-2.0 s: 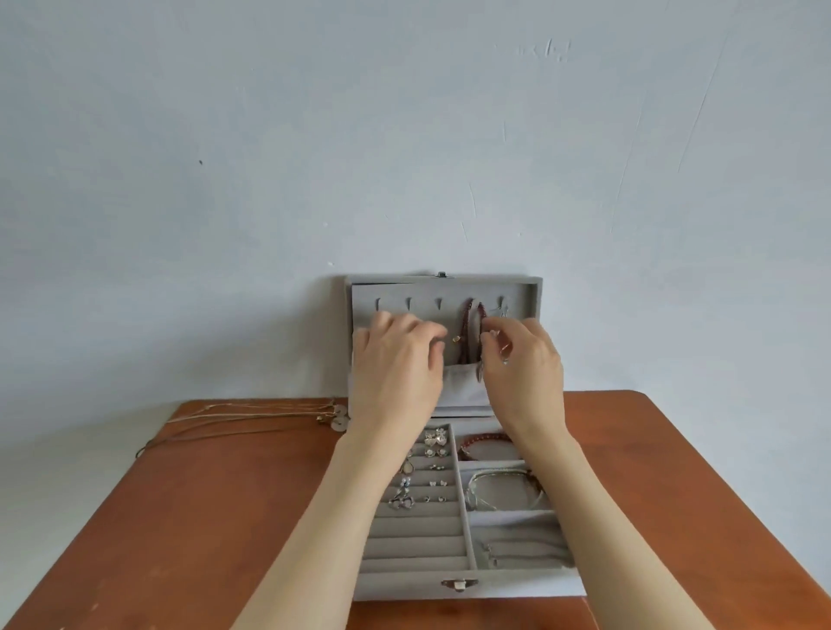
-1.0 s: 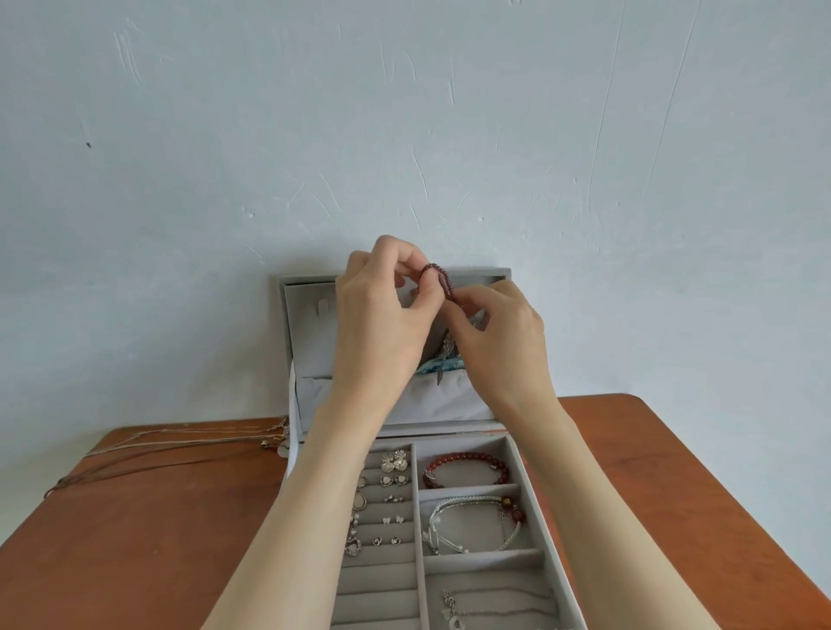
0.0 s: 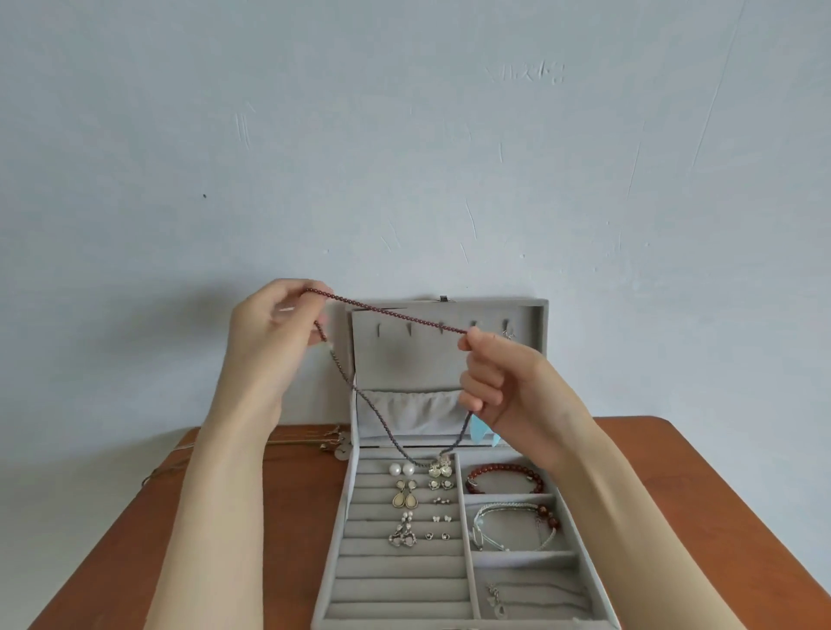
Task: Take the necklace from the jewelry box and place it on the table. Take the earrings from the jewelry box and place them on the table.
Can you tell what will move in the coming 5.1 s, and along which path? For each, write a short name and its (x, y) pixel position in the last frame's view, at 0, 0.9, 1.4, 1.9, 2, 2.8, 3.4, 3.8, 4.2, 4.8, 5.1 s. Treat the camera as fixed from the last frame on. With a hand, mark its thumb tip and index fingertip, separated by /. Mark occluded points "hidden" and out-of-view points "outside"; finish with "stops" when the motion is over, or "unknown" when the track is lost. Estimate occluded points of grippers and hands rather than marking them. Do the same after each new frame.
dark red bead necklace: (396, 370) (228, 486) (234, 494) (229, 492) (229, 492) (244, 483) stops
blue feather earring: (487, 426) (487, 426) (487, 426) (487, 426) (487, 426) (487, 426) (487, 426) (487, 426) (501, 394) (506, 399) (518, 367)
blue feather earring: (478, 426) (478, 426) (478, 426) (478, 426) (478, 426) (478, 426) (478, 426) (478, 426) (478, 426) (493, 396) (497, 405)
left hand: (318, 289)/(332, 290) (149, 452)/(145, 454) (159, 479)/(157, 484) (155, 505)/(163, 483) (153, 512)/(164, 486) (167, 489)/(172, 478) (281, 398)/(292, 398) (439, 398)/(449, 372) (479, 339)/(481, 322) (485, 342)/(491, 333) (494, 346)/(499, 341)
right hand: (462, 332)/(458, 349) (317, 441)/(299, 455) (337, 446)/(327, 447) (232, 526)/(293, 457) (229, 527)/(297, 461) (246, 518)/(309, 449) (340, 464)/(342, 446) (502, 374)/(494, 369) (509, 328)/(512, 330) (510, 326)/(507, 346) (539, 301)/(534, 319)

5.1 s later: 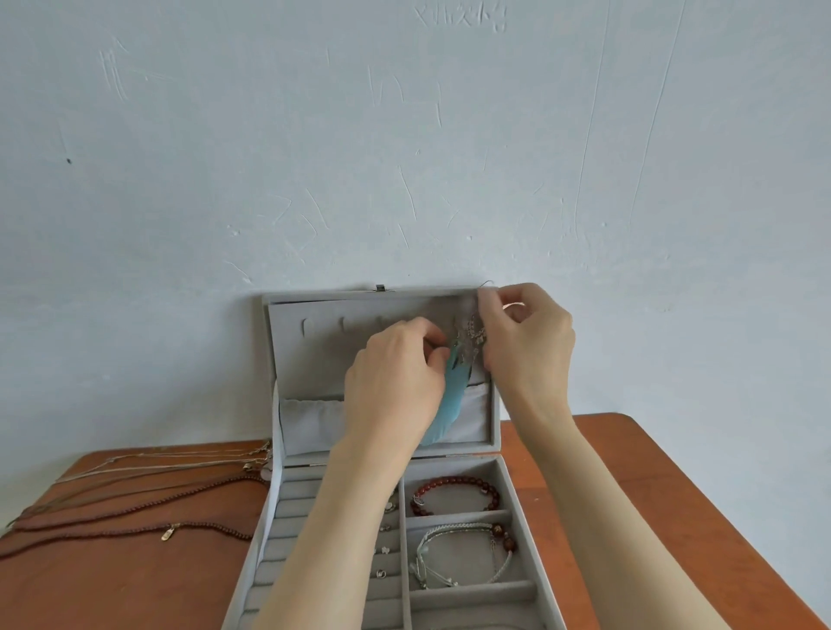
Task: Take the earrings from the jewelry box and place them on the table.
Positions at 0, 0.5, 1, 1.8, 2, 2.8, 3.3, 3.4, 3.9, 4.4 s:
blue feather earring: (464, 364) (538, 346) (513, 359) (425, 431) outside outside outside outside outside outside
blue feather earring: (441, 409) hidden hidden (334, 431) (172, 589) outside outside outside outside outside
left hand: (440, 341)/(447, 335) (457, 322)/(447, 336) (446, 299)/(447, 313) (370, 342)/(375, 331) (186, 421)/(193, 441) outside (29, 543)/(29, 552) (24, 538)/(27, 544) (122, 513)/(135, 496) (328, 485)/(339, 453)
right hand: (488, 288)/(483, 309) (523, 276)/(521, 287) (488, 294)/(490, 302) (403, 357)/(397, 367) (229, 493)/(218, 504) (14, 608)/outside (47, 560)/(23, 579) (62, 562)/(38, 576) (163, 512)/(158, 524) (340, 485)/(329, 462)

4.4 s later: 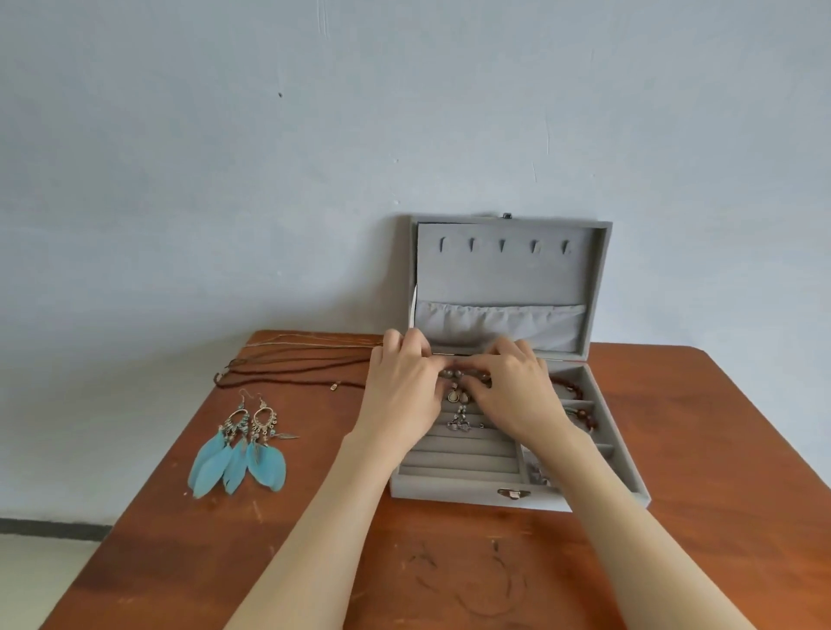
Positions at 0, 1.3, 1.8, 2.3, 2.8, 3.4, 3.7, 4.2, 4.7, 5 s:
flower cluster earring: (483, 374) (483, 374) (483, 374) (483, 374) hidden hidden hidden hidden (363, 405) (365, 409)
flower cluster earring: (494, 375) (494, 375) (494, 375) (494, 375) hidden hidden hidden (469, 369) (375, 404) (380, 411)
left hand: (453, 367)/(458, 348) (324, 402)/(324, 395) (329, 398)/(332, 393) (332, 395)/(331, 384) (404, 353)/(412, 343) (489, 357)/(489, 348) (491, 363)/(484, 357) (446, 347)/(446, 345) (363, 392)/(375, 389) (365, 391)/(376, 393)
right hand: (460, 369)/(448, 354) (336, 393)/(338, 388) (341, 394)/(334, 389) (346, 391)/(338, 387) (471, 359)/(462, 357) (501, 359)/(487, 353) (492, 368)/(494, 365) (468, 365)/(475, 365) (376, 392)/(368, 391) (378, 393)/(369, 392)

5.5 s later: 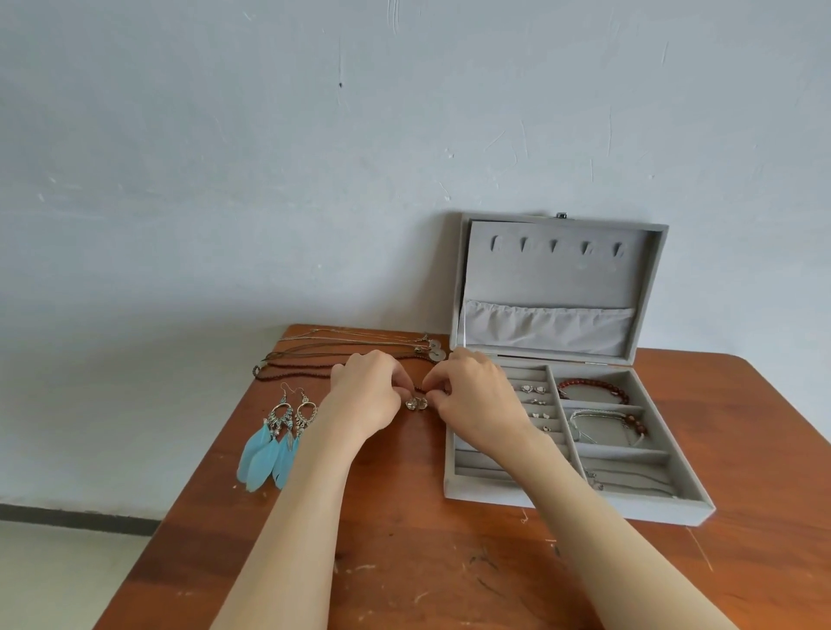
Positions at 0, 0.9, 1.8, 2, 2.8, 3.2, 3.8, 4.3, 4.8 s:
cream teardrop earring: hidden hidden hidden (480, 362) (358, 449) (362, 437) (361, 426) stops
cream teardrop earring: hidden hidden (505, 393) (502, 372) (370, 458) (375, 435) (373, 427) stops
left hand: (408, 384)/(417, 384) (504, 377)/(500, 360) (496, 371)/(499, 371) (470, 345)/(475, 348) (358, 431)/(364, 438) (362, 406)/(368, 416) (364, 397)/(365, 403) (400, 369)/(397, 367) (526, 373)/(528, 359)
right hand: (429, 382)/(417, 380) (514, 382)/(493, 368) (505, 377)/(503, 382) (508, 357)/(505, 360) (375, 433)/(377, 446) (382, 405)/(374, 415) (378, 400)/(370, 401) (434, 376)/(429, 384) (552, 382)/(540, 372)

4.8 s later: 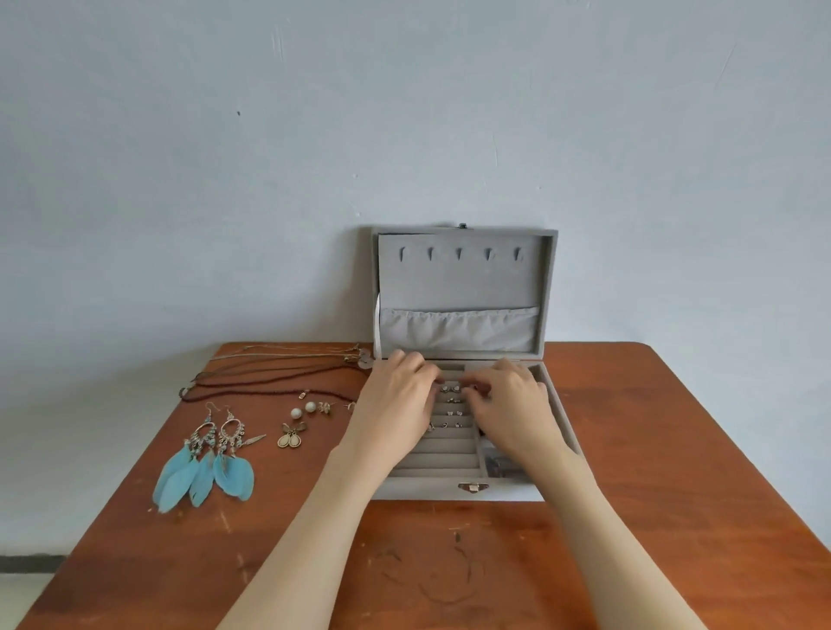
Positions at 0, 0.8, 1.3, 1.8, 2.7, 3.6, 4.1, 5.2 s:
left hand: (439, 374)/(445, 361) (441, 387)/(442, 389) (355, 377)/(366, 375) (332, 414)/(340, 418) (378, 401)/(384, 389) (455, 389)/(447, 386) (451, 389)/(449, 387) (443, 382)/(454, 372)
right hand: (466, 381)/(458, 372) (456, 383)/(455, 382) (399, 385)/(397, 387) (348, 413)/(341, 413) (460, 391)/(452, 383) (457, 395)/(459, 394) (457, 396)/(450, 394) (470, 389)/(461, 390)

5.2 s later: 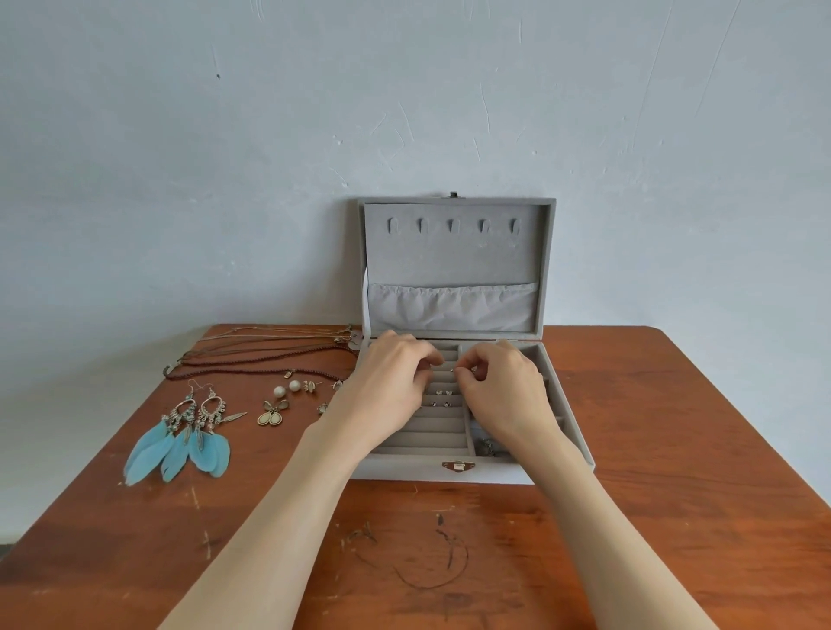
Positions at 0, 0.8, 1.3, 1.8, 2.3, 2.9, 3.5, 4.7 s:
silver dangling earring: (406, 400) (406, 400) (406, 400) (406, 400) (406, 400) hidden hidden (321, 382)
silver dangling earring: (416, 401) (416, 401) (416, 401) (416, 401) (416, 401) (416, 401) (414, 405) (353, 418)
left hand: (433, 359)/(446, 350) (254, 427)/(262, 427) (262, 430)/(264, 434) (259, 418)/(265, 422) (384, 378)/(393, 367) (411, 377)/(418, 371) (409, 371)/(411, 374) (328, 360)/(338, 359)
right hand: (462, 367)/(453, 369) (270, 409)/(268, 406) (271, 418)/(271, 415) (261, 415)/(253, 405) (449, 375)/(442, 373) (421, 381)/(408, 370) (418, 376)/(413, 378) (352, 397)/(350, 396)

